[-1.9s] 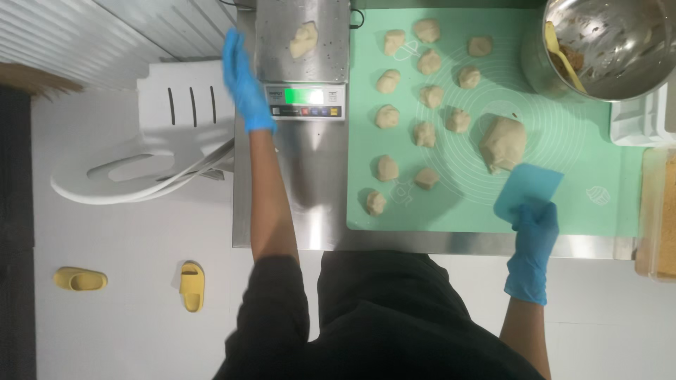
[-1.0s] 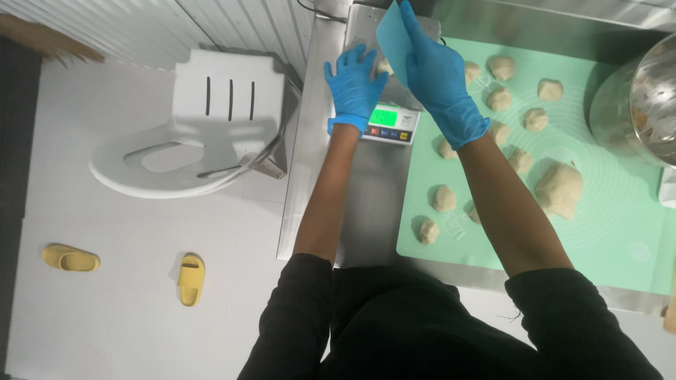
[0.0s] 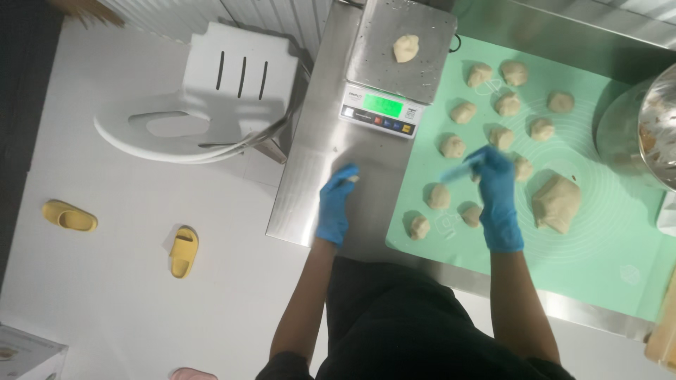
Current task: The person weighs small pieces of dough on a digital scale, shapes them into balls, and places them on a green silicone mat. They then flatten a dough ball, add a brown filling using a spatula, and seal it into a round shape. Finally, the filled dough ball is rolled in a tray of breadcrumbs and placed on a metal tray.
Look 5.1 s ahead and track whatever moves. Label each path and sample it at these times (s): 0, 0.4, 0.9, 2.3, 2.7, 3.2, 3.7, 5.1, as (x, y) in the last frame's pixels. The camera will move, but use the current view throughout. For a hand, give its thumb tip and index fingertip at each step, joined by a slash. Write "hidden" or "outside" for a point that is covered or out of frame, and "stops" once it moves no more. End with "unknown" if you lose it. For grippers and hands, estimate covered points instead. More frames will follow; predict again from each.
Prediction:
blue plastic dough scraper: (457, 173) (458, 246) (459, 251) (408, 202) (433, 224) (446, 140) (397, 108) (562, 276)
small dough piece: (406, 47) (406, 47) (406, 47) (406, 47) (406, 47) (406, 47) (405, 44) (524, 226)
left hand: (354, 182)/(354, 167) (444, 200)/(454, 199) (442, 205)/(447, 209) (386, 159)/(396, 156) (388, 187)/(396, 185) (358, 152)/(367, 153) (352, 146)/(365, 151) (556, 269)/(544, 262)
right hand: (477, 162)/(470, 159) (452, 210)/(455, 195) (449, 214)/(453, 203) (396, 168)/(392, 147) (411, 187)/(412, 181) (444, 89)/(442, 84) (390, 71)/(414, 42) (566, 273)/(562, 261)

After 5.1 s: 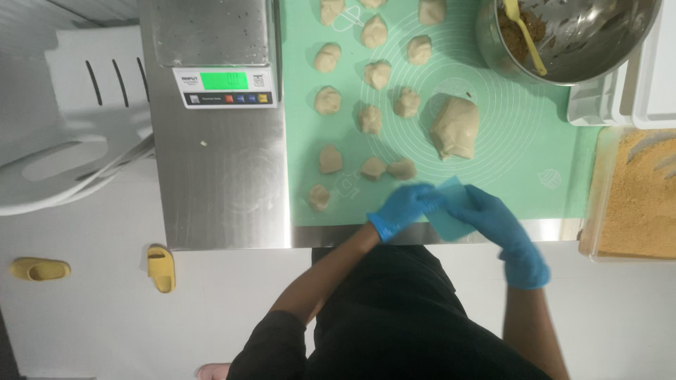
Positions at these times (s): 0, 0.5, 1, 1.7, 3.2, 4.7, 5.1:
blue plastic dough scraper: (450, 210) (449, 131) (473, 113) (467, 128) (515, 177) (254, 6) outside
small dough piece: (401, 169) (401, 169) (401, 169) (401, 169) (415, 145) hidden hidden
small dough piece: hidden hidden (447, 145) (336, 123) outside outside (191, 21)
left hand: (445, 204)/(439, 198) (438, 144)/(434, 126) (447, 146)/(437, 132) (334, 103)/(343, 97) (418, 133)/(409, 117) (207, 15)/outside (208, 31)/(195, 17)
right hand: (450, 207)/(450, 194) (461, 150)/(464, 142) (481, 121)/(487, 110) (471, 143)/(471, 136) (516, 191)/(521, 179) (281, 25)/outside (219, 28)/outside

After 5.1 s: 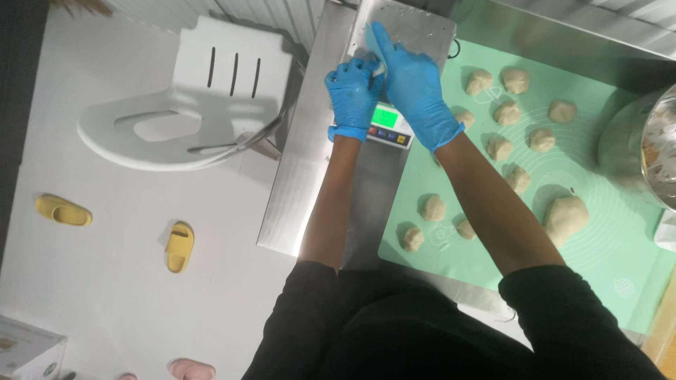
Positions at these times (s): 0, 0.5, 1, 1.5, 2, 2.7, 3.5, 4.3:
blue plastic dough scraper: (374, 42) (417, 206) (430, 230) (468, 192) (397, 172) (414, 106) (412, 227) (501, 285)
small dough piece: (377, 68) (384, 53) stops
tiny dough scrap: hidden (369, 169) (398, 184) (319, 170) (361, 148) (316, 158) (396, 172) (502, 228)
left hand: (382, 77)/(378, 64) (370, 179)/(369, 162) (400, 189)/(406, 184) (311, 165)/(319, 165) (348, 137)/(361, 131) (300, 141)/(315, 143) (389, 175)/(398, 162) (364, 46)/(355, 16)
right hand: (390, 77)/(381, 22) (410, 175)/(409, 167) (406, 195)/(401, 187) (425, 160)/(421, 157) (359, 129)/(357, 125) (397, 50)/(396, 44) (397, 183)/(400, 163) (516, 240)/(512, 229)

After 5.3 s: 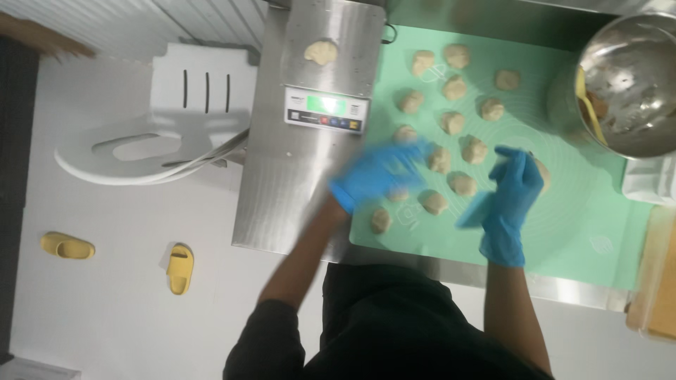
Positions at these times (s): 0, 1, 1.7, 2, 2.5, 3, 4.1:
blue plastic dough scraper: (477, 211) (295, 29) (608, 187) (623, 227) (604, 222) (609, 242) (534, 179)
small dough piece: (321, 52) (310, 62) (319, 41) (319, 41) (373, 120) (428, 200) (421, 239)
left hand: (412, 181)/(423, 160) (300, 55)/(297, 48) (487, 211)/(495, 210) (525, 214)/(524, 212) (349, 60)/(335, 29) (434, 214)/(435, 206) (527, 217)/(527, 206)
right hand: (516, 156)/(499, 154) (318, 54)/(299, 3) (604, 208)/(650, 180) (621, 242)/(665, 222) (608, 235)/(642, 214) (616, 245)/(623, 228) (536, 189)/(544, 181)

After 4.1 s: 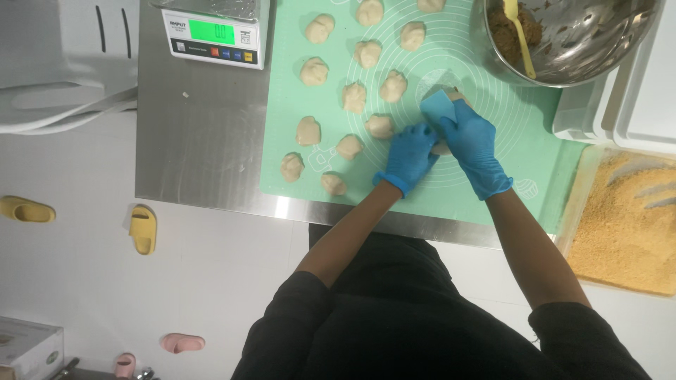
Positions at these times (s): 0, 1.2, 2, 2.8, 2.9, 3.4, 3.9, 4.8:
blue plastic dough scraper: (438, 110) (363, 113) outside (244, 145) (252, 148) (261, 154) (355, 189) (447, 237)
small dough piece: hidden outside outside outside outside outside outside (407, 164)
left hand: (433, 152)/(433, 140) outside outside (245, 111)/(259, 105) (246, 113)/(262, 109) (258, 122)/(272, 122) outside (438, 167)/(447, 168)
right hand: (440, 120)/(450, 111) (369, 116)/(375, 101) outside (229, 114)/(224, 98) (237, 119)/(233, 106) (248, 130)/(240, 108) (363, 138)/(366, 142) (452, 188)/(462, 171)

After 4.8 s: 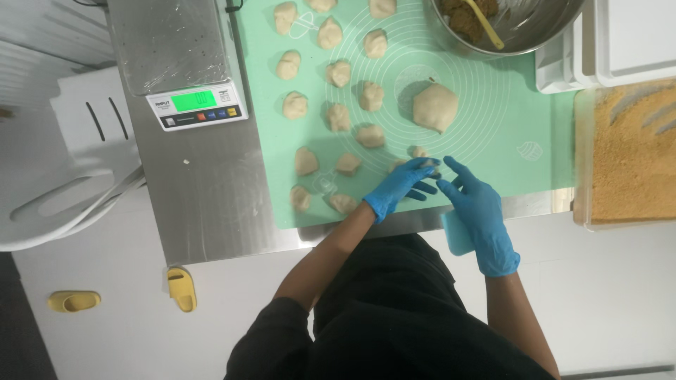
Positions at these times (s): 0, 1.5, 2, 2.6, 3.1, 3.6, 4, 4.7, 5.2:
blue plastic dough scraper: (457, 232) (414, 94) (392, 100) (139, 45) (153, 27) (260, 205) (291, 188) (183, 90) (196, 63)
small dough piece: hidden (411, 114) (165, 52) (167, 64) (157, 60) (146, 56) (146, 56) (146, 56) (129, 48)
left hand: (427, 169)/(436, 166) (412, 116)/(411, 118) (170, 55)/(162, 39) (184, 67)/(161, 48) (119, 121)/(129, 109) (235, 168)/(251, 154) (265, 181)/(274, 172) (134, 197)/(153, 185) (147, 211)/(163, 215)
right hand: (447, 186)/(451, 166) (412, 112)/(424, 102) (394, 102)/(394, 94) (160, 56)/(153, 44) (143, 8)/outside (230, 189)/(221, 169) (252, 190)/(255, 180) (135, 65)/(133, 67) (150, 53)/(148, 31)

